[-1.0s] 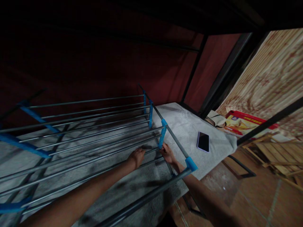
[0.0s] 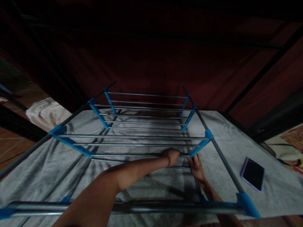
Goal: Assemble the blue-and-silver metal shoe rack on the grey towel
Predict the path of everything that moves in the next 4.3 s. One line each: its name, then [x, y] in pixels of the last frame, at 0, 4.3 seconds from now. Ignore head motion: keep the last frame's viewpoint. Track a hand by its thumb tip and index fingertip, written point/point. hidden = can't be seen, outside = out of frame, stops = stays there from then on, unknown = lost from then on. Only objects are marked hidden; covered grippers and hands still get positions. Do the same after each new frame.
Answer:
blue-and-silver metal shoe rack: [144, 139] [138, 140]
left hand: [178, 158]/[179, 158] [86, 163]/[91, 156]
right hand: [188, 157]/[187, 153] [118, 160]/[115, 158]

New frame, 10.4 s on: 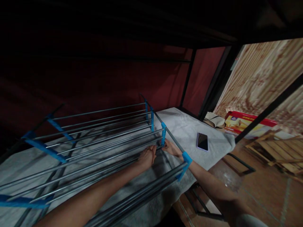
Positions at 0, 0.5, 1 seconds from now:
left hand: [154, 156]/[157, 148] [160, 148]/[161, 149] [160, 147]/[161, 149]

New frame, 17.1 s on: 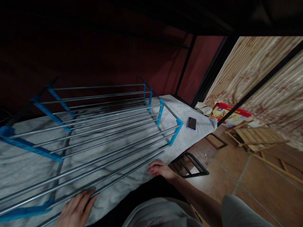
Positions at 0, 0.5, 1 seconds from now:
left hand: [86, 208]/[96, 197] [97, 199]/[98, 192] [80, 212]/[83, 201]
right hand: [151, 169]/[150, 168] [155, 167]/[154, 167] [147, 173]/[144, 174]

